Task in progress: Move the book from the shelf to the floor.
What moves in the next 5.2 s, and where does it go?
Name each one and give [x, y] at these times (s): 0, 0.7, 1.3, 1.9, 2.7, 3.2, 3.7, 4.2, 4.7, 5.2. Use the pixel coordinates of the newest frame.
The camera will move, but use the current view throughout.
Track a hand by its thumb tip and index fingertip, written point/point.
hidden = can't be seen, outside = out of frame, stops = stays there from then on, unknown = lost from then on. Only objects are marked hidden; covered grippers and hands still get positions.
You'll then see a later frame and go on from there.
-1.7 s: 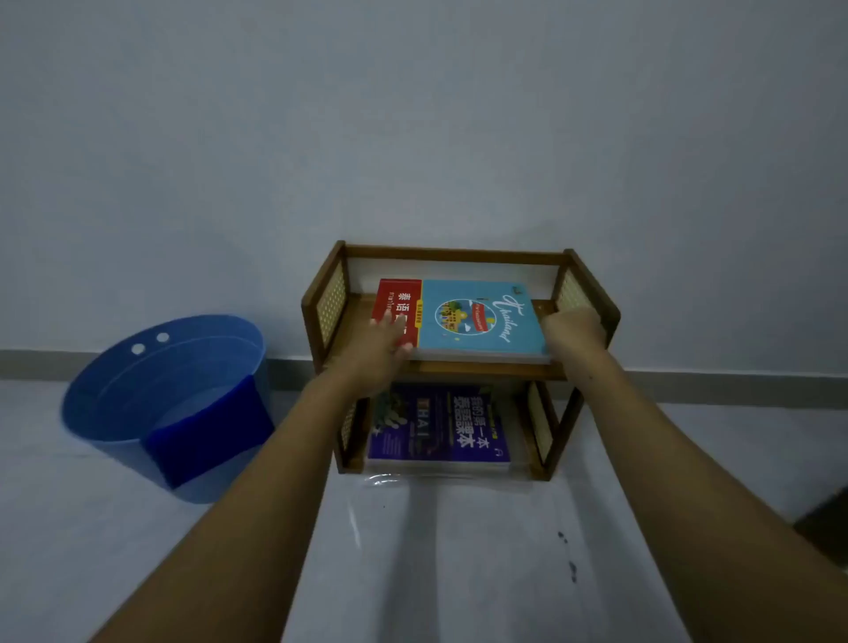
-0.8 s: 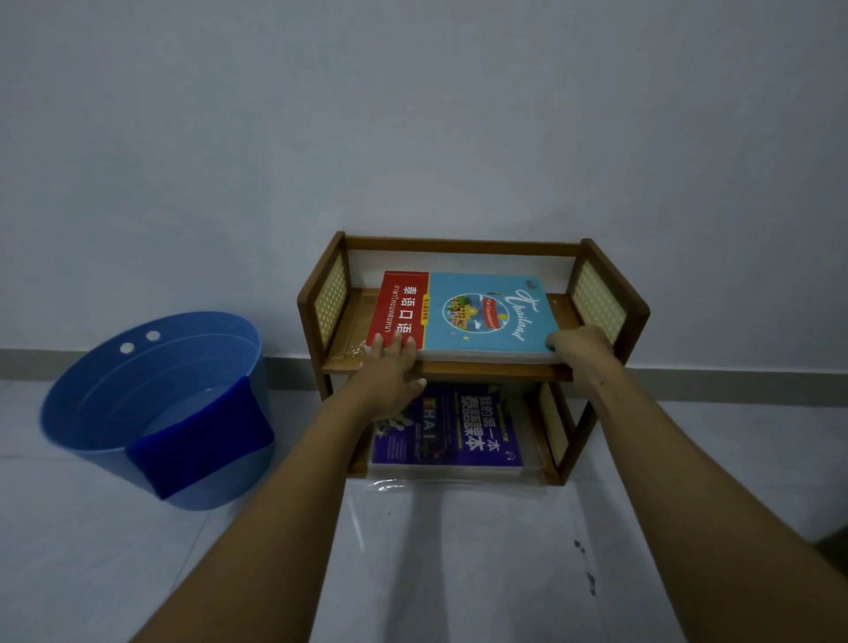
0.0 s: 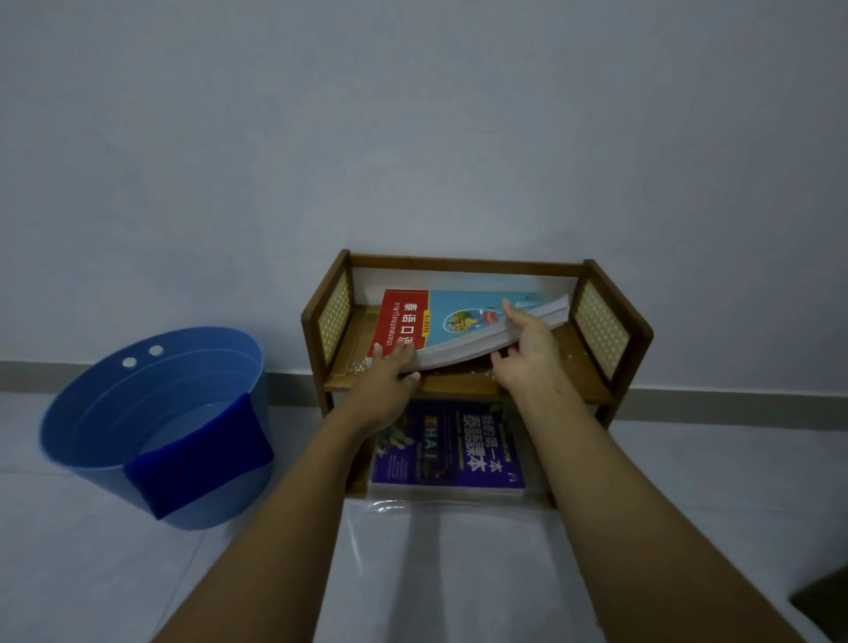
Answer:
teal and red Thailand book: [461, 325] [479, 314] [442, 375] outside outside outside outside stops
left hand: [419, 372]/[410, 335] [364, 328]/[369, 305] [294, 346]/[300, 335] [267, 611]/[276, 626] outside outside [349, 576]/[331, 544] [396, 508]/[396, 473] [388, 497]/[395, 475] [391, 481]/[396, 467]
right hand: [490, 301]/[508, 312] [489, 310]/[531, 316] [473, 348]/[504, 315] [373, 600]/[375, 528] outside outside [457, 550]/[459, 555] [455, 497]/[461, 499] [452, 470]/[459, 473] [454, 443]/[457, 455]

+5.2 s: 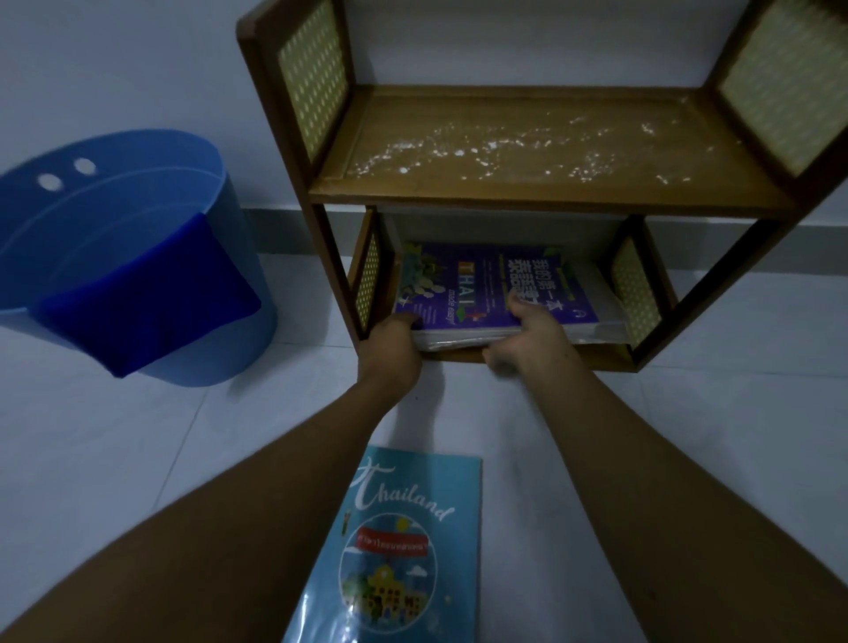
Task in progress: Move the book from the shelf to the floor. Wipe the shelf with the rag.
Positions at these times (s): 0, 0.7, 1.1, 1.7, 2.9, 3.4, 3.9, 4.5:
purple Thai textbook in plastic sleeve: [493, 289] [521, 314] [499, 411] [393, 593] [385, 589] stops
dark blue rag: [152, 298] [152, 298] [152, 298] [152, 298] [152, 298] [152, 298] [171, 295] [396, 258]
left hand: [415, 338]/[421, 321] [427, 323]/[422, 321] [402, 347]/[380, 344] [294, 589]/[299, 576] [120, 432]/[148, 414] [26, 332]/[20, 285] [33, 338]/[21, 283] [85, 274]/[78, 180]
right hand: [497, 291]/[500, 307] [532, 323]/[554, 326] [572, 396]/[573, 382] [464, 527]/[460, 519] [371, 387]/[360, 365] [186, 229]/[183, 216] [136, 237]/[178, 251] [333, 131]/[359, 150]

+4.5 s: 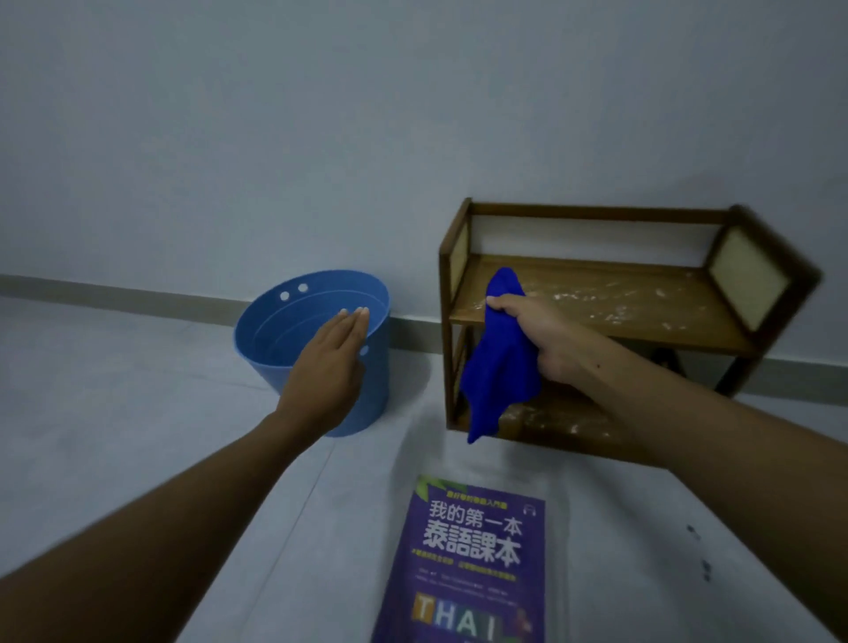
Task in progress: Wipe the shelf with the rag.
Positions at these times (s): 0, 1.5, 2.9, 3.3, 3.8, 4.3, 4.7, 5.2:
dark blue rag: [501, 358] [681, 328] [686, 327] [680, 305] [630, 301] [677, 301] [679, 300] [689, 316]
left hand: [357, 352]/[362, 310] [552, 335]/[558, 304] [552, 338]/[557, 310] [553, 338]/[557, 314] [556, 338]/[556, 314] [556, 339]/[554, 313] [556, 340]/[554, 314] [555, 352]/[553, 313]
right hand: [484, 301]/[488, 305] [642, 312]/[665, 297] [644, 309]/[667, 297] [637, 281]/[660, 271] [593, 281]/[601, 267] [639, 282]/[667, 270] [639, 283]/[672, 271] [659, 301]/[675, 286]

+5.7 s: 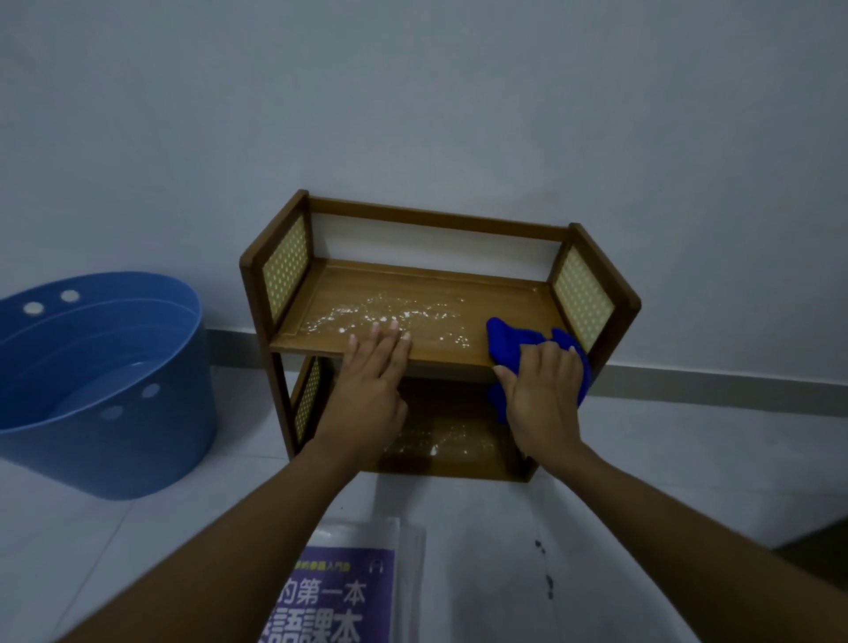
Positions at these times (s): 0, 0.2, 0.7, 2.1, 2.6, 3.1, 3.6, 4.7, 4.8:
dark blue rag: [533, 358] [512, 356] [535, 348] [398, 320] [467, 320] [381, 301] [421, 305] [359, 342] [357, 339]
left hand: [402, 389]/[408, 327] [401, 390]/[408, 326] [397, 391]/[403, 325] [262, 310]/[275, 319] stops
right hand: [497, 368]/[522, 370] [473, 374]/[497, 365] [504, 337]/[531, 319] [349, 305]/[374, 279] [423, 297]/[447, 280] [347, 282]/[354, 265] [380, 286]/[390, 269] [314, 325]/[308, 307] [309, 320]/[307, 303]

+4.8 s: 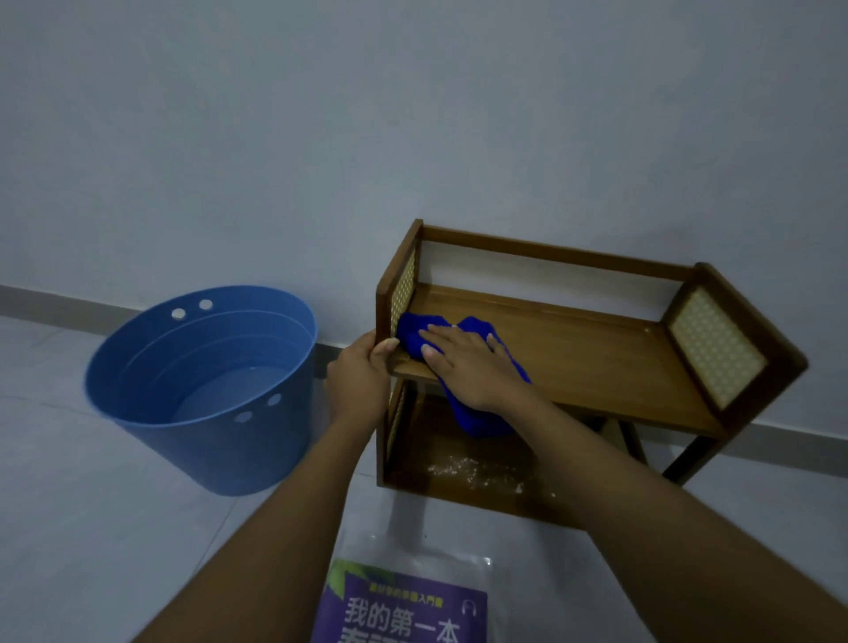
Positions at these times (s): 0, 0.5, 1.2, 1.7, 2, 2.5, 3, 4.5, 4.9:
dark blue rag: [468, 369] [466, 380] [546, 393] [466, 375] [457, 383] [545, 398] [468, 377] [463, 378] [454, 380]
left hand: [386, 334]/[394, 344] [387, 336]/[395, 352] [385, 334]/[392, 342] [380, 336]/[388, 353] [378, 337]/[388, 352] [378, 334]/[390, 350] [376, 338]/[395, 351] [380, 346]/[393, 372] [381, 345]/[391, 369]
right hand: [425, 346]/[419, 328] [412, 370]/[423, 354] [490, 386]/[508, 368] [418, 371]/[420, 340] [410, 372]/[416, 349] [494, 391]/[507, 370] [422, 379]/[411, 338] [420, 351]/[412, 323] [429, 350]/[414, 334]

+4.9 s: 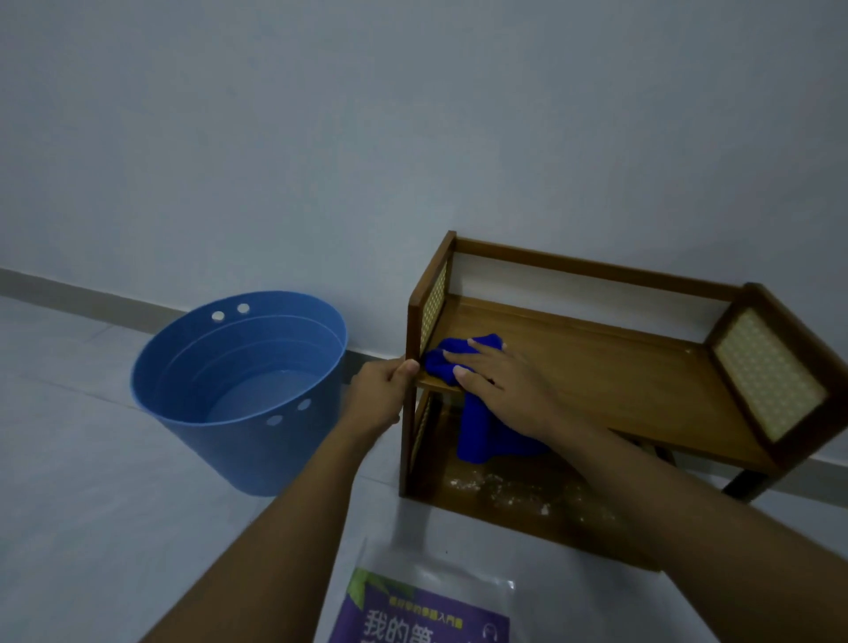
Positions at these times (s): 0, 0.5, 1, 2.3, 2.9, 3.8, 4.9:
dark blue rag: [484, 395] [487, 361] [510, 347] [501, 382] [537, 359] [459, 281] [457, 294]
left hand: [411, 357]/[421, 381] [415, 353]/[430, 349] [419, 357]/[428, 343] [423, 351]/[428, 334] [418, 351]/[428, 344] [414, 354]/[424, 352] [411, 354]/[423, 352]
right hand: [459, 364]/[444, 346] [450, 334]/[448, 310] [476, 325]/[475, 301] [456, 388]/[456, 351] [528, 315]/[510, 295] [462, 284]/[421, 246] [458, 285]/[413, 257]

